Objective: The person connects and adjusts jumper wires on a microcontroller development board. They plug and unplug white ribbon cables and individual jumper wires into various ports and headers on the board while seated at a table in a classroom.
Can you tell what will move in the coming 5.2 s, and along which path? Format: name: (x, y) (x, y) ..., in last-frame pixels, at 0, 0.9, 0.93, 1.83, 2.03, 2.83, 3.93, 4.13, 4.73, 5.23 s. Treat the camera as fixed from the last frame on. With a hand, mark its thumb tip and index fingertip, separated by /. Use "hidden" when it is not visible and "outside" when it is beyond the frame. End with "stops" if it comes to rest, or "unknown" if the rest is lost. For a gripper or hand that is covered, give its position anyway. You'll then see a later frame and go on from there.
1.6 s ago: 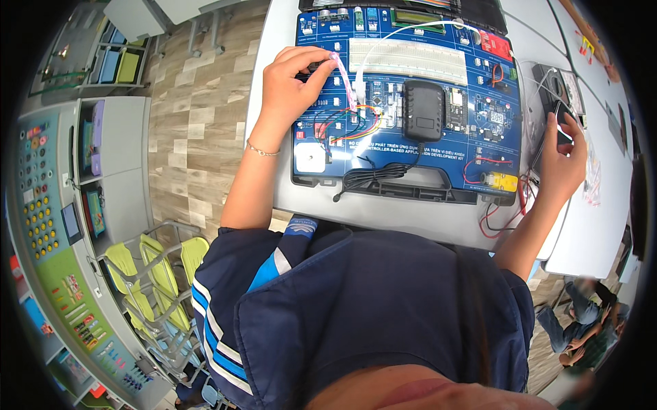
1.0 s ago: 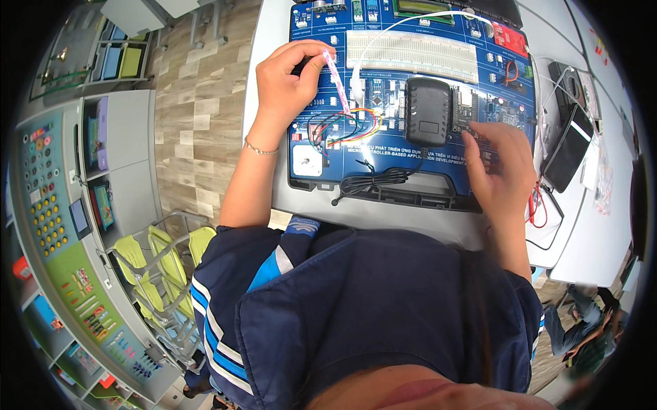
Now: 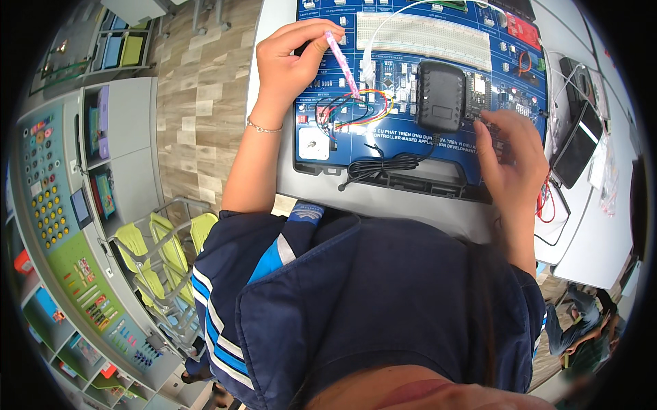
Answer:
pink-and-white ribbon cable: (343, 64) (332, 70) (331, 69) (272, 46) (235, 61) (234, 69) hidden hidden hidden (554, 127)
left hand: (332, 36)/(336, 31) (359, 114)/(359, 98) (360, 113)/(359, 97) (302, 71)/(296, 64) (299, 78)/(300, 67) (304, 94)/(287, 57) (292, 25)/(288, 23) (295, 23)/(292, 23) (285, 26)/(287, 26) (280, 23)/(281, 21)
right hand: (480, 126)/(489, 115) (443, 144)/(446, 127) (442, 144)/(446, 127) (443, 137)/(442, 123) (443, 138)/(442, 122) (316, 39)/(310, 41) (539, 100)/(539, 107) (540, 99)/(539, 107) (545, 85)/(551, 81) (568, 69)/(570, 71)

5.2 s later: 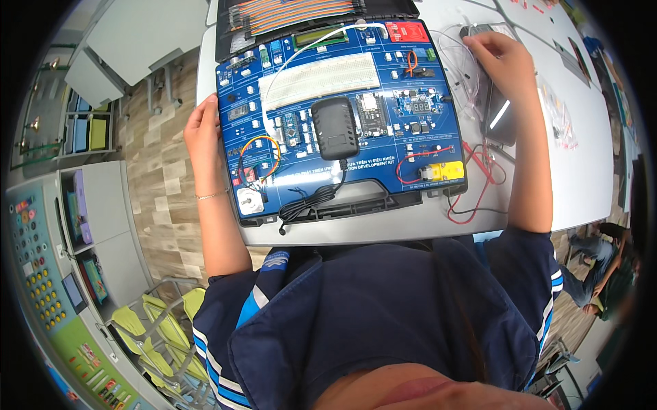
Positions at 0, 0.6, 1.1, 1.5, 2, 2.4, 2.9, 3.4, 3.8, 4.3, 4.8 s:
pink-and-white ribbon cable: (471, 87) (471, 87) (471, 87) (471, 87) (471, 87) (471, 87) (471, 87) (471, 87) (471, 87) (488, 86) (459, 175)
thin white ribbon cable: (452, 39) (471, 69) (378, 85) (411, 140) (464, 202) (459, 204) (459, 204) hidden hidden hidden hidden
left hand: (212, 99)/(214, 96) (281, 81)/(304, 52) (312, 123)/(314, 105) (332, 205)/(344, 184) (358, 237)/(377, 222) (365, 240)/(375, 227) (366, 241)/(376, 228) (365, 231)/(390, 215) (368, 234)/(384, 215) (368, 221)/(377, 198) (386, 223)/(401, 186)
right hand: (465, 40)/(471, 40) (535, 28)/(517, 16) (473, 77)/(455, 56) (470, 92)/(471, 79) (486, 147)/(505, 140) (493, 149)/(506, 145) (490, 142)/(496, 131) (514, 84)/(522, 75) (489, 121)/(496, 105) (549, 110)/(548, 100) (441, 184)/(442, 169)

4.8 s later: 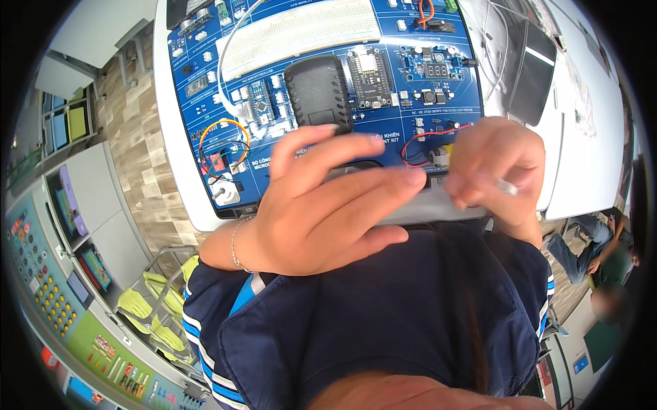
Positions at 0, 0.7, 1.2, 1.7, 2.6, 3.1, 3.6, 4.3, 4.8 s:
pink-and-white ribbon cable: (491, 181) (414, 152) (419, 151) (479, 167) (436, 184) (445, 185) (445, 181) (448, 180) (449, 175)
left hand: (390, 221)/(413, 185) (381, 214)/(401, 186) (381, 207)/(400, 174) (391, 236)/(413, 213) (404, 249)/(398, 234) (395, 250)/(411, 233) (400, 248)/(406, 231) (395, 245)/(413, 230) (397, 244)/(401, 232)
right hand: (465, 187)/(470, 171) (442, 118)/(439, 107) (444, 134)/(449, 104) (539, 86)/(527, 54) (429, 112)/(415, 90) (421, 106)/(416, 89) (422, 101)/(417, 86) (424, 95)/(420, 87) (425, 96)/(419, 84)

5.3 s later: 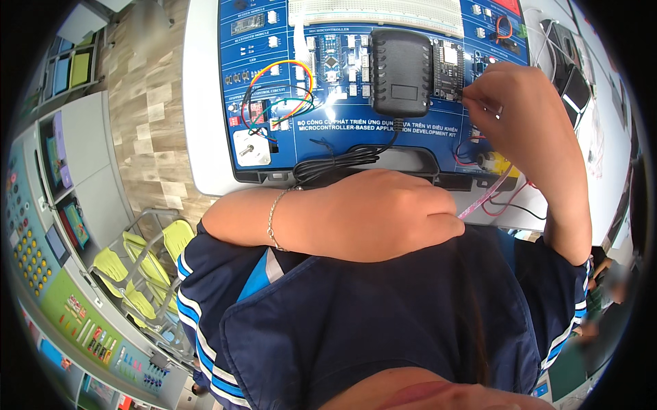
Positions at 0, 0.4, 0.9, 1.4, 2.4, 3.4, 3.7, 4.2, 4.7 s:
pink-and-white ribbon cable: (499, 181) (455, 117) (387, 76) (430, 45) (420, 96) hidden hidden hidden (397, 74)
left hand: (431, 238)/(452, 228) (387, 138)/(412, 111) (320, 51)/(330, 11) outside outside outside outside outside outside
right hand: (478, 100)/(478, 91) (499, 88)/(483, 60) (376, 73)/(346, 34) (389, 53)/(367, 29) (389, 83)/(369, 71) (372, 74)/(376, 73) (369, 73)/(377, 72) (371, 82)/(362, 77) (380, 76)/(371, 66)

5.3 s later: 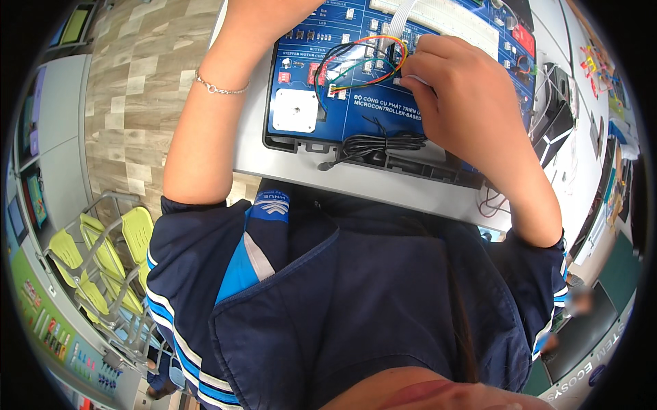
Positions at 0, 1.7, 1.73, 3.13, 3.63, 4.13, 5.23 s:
pink-and-white ribbon cable: (421, 81) (477, 98) stops
white ribbon cable: hidden hidden hidden (529, 6) (476, 24) (450, 29) outside
left hand: outside outside outside outside (382, 6)/outside (370, 2)/outside outside
right hand: (411, 76)/(415, 73) (568, 137)/(577, 128) (569, 139)/(576, 131) (541, 98)/(533, 81) (505, 104)/(497, 88) (500, 100)/(500, 77) (548, 131)/(544, 117)

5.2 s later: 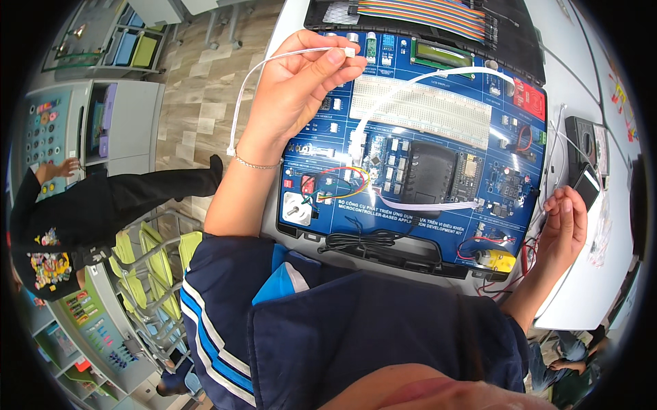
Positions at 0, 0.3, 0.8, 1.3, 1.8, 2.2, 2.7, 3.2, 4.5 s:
white ribbon cable: (251, 72) (261, 71) (322, 88) (343, 94) (349, 99) (360, 96) (367, 110) (363, 100) (348, 118)
left hand: (330, 53)/(335, 44) (345, 59)/(338, 52) (371, 55)/(372, 51) (376, 54)/(377, 49) (380, 55)/(382, 47) (381, 50)/(389, 40) (368, 55)/(379, 43) (380, 88)/(388, 67) (328, 148)/(354, 102)
right hand: (566, 204)/(565, 187) (565, 205)/(563, 188) (560, 208)/(560, 190) (558, 209)/(557, 191) (558, 208)/(557, 192) (558, 210)/(557, 192) (562, 210)/(560, 190) (562, 207)/(560, 189) (576, 213)/(573, 194)

